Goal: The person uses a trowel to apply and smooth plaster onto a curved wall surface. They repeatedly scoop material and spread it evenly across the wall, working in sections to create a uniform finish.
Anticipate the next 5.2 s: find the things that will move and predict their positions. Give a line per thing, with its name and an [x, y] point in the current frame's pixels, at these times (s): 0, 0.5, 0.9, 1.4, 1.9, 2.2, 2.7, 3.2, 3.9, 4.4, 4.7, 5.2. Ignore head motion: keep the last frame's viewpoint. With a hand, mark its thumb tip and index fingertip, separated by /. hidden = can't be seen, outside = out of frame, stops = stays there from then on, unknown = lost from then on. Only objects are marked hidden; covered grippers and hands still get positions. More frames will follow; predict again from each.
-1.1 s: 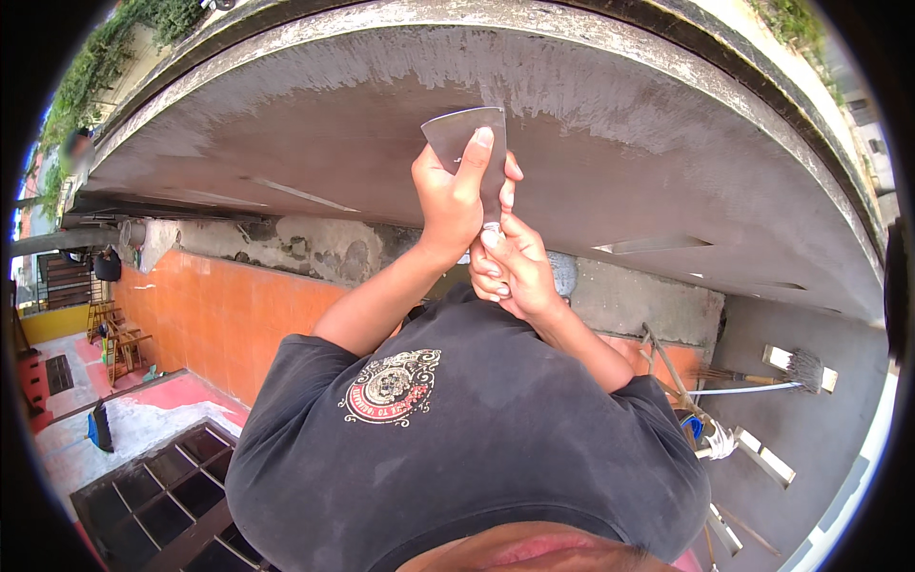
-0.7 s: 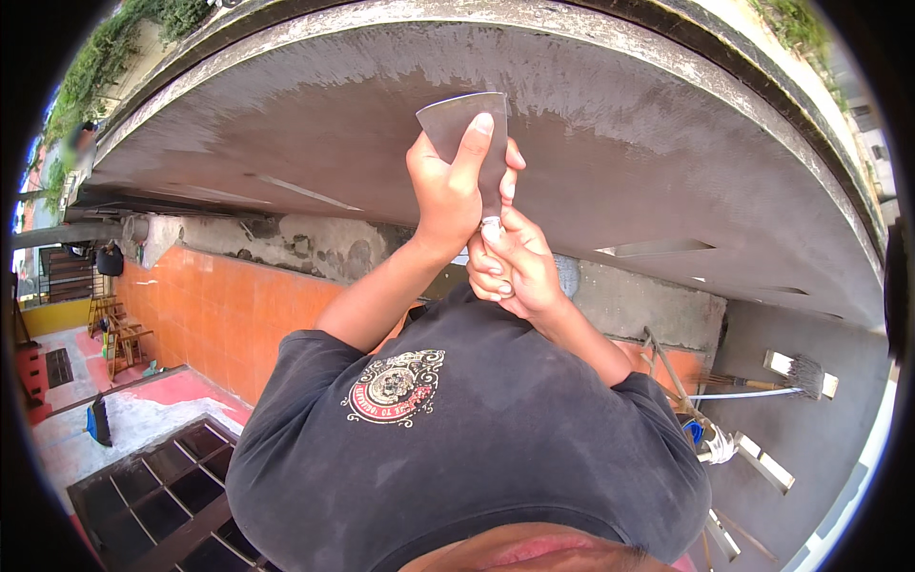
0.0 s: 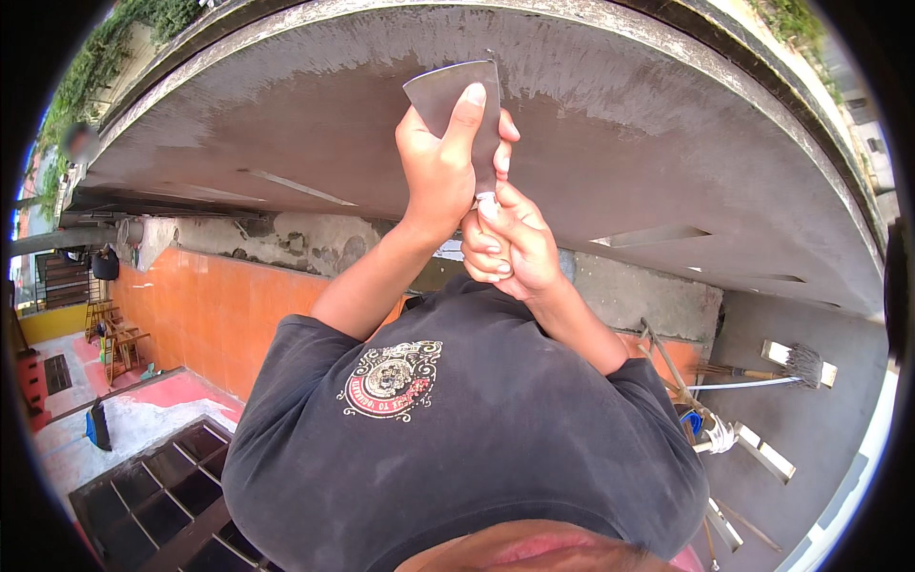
metal putty knife: [463, 117] [459, 104] [468, 135] [477, 140] [475, 136] [476, 139] [485, 146] [472, 118] [478, 137] [473, 131] [476, 133] [468, 119]
left hand: [483, 97]/[489, 112] [466, 84]/[478, 98] [481, 102]/[490, 121] [493, 113]/[500, 129] [491, 112]/[499, 124] [491, 118]/[499, 132] [495, 104]/[504, 120] [492, 86]/[500, 102] [495, 111]/[503, 126] [491, 99]/[499, 115] [494, 103]/[500, 120] [483, 88]/[492, 106]
right hand: [492, 208]/[480, 207] [488, 194]/[474, 187] [492, 208]/[476, 204] [496, 211]/[484, 210] [495, 214]/[487, 213] [494, 217]/[485, 215] [504, 212]/[492, 209] [495, 200]/[482, 192] [498, 213]/[484, 210] [493, 208]/[480, 205] [491, 209]/[480, 207] [494, 201]/[478, 192]

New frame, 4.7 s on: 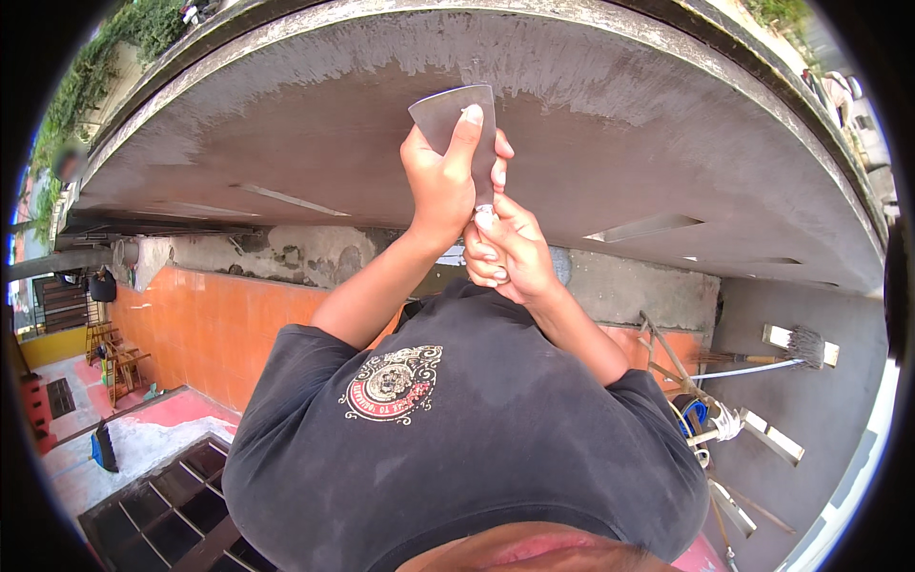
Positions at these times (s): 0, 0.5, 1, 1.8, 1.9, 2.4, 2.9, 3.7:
metal putty knife: [462, 136] [453, 122] [442, 111] [459, 125] [461, 126] [465, 120] [465, 104] [476, 125]
left hand: [478, 104]/[485, 121] [466, 90]/[476, 108] [450, 90]/[461, 97] [472, 96]/[481, 114] [476, 95]/[484, 114] [481, 97]/[489, 109] [480, 80]/[489, 94] [494, 93]/[499, 107]
right hand: [481, 209]/[470, 208] [483, 202]/[468, 194] [480, 198]/[465, 168] [492, 206]/[468, 169] [494, 205]/[471, 166] [499, 202]/[478, 166] [500, 189]/[483, 159] [506, 199]/[487, 165]

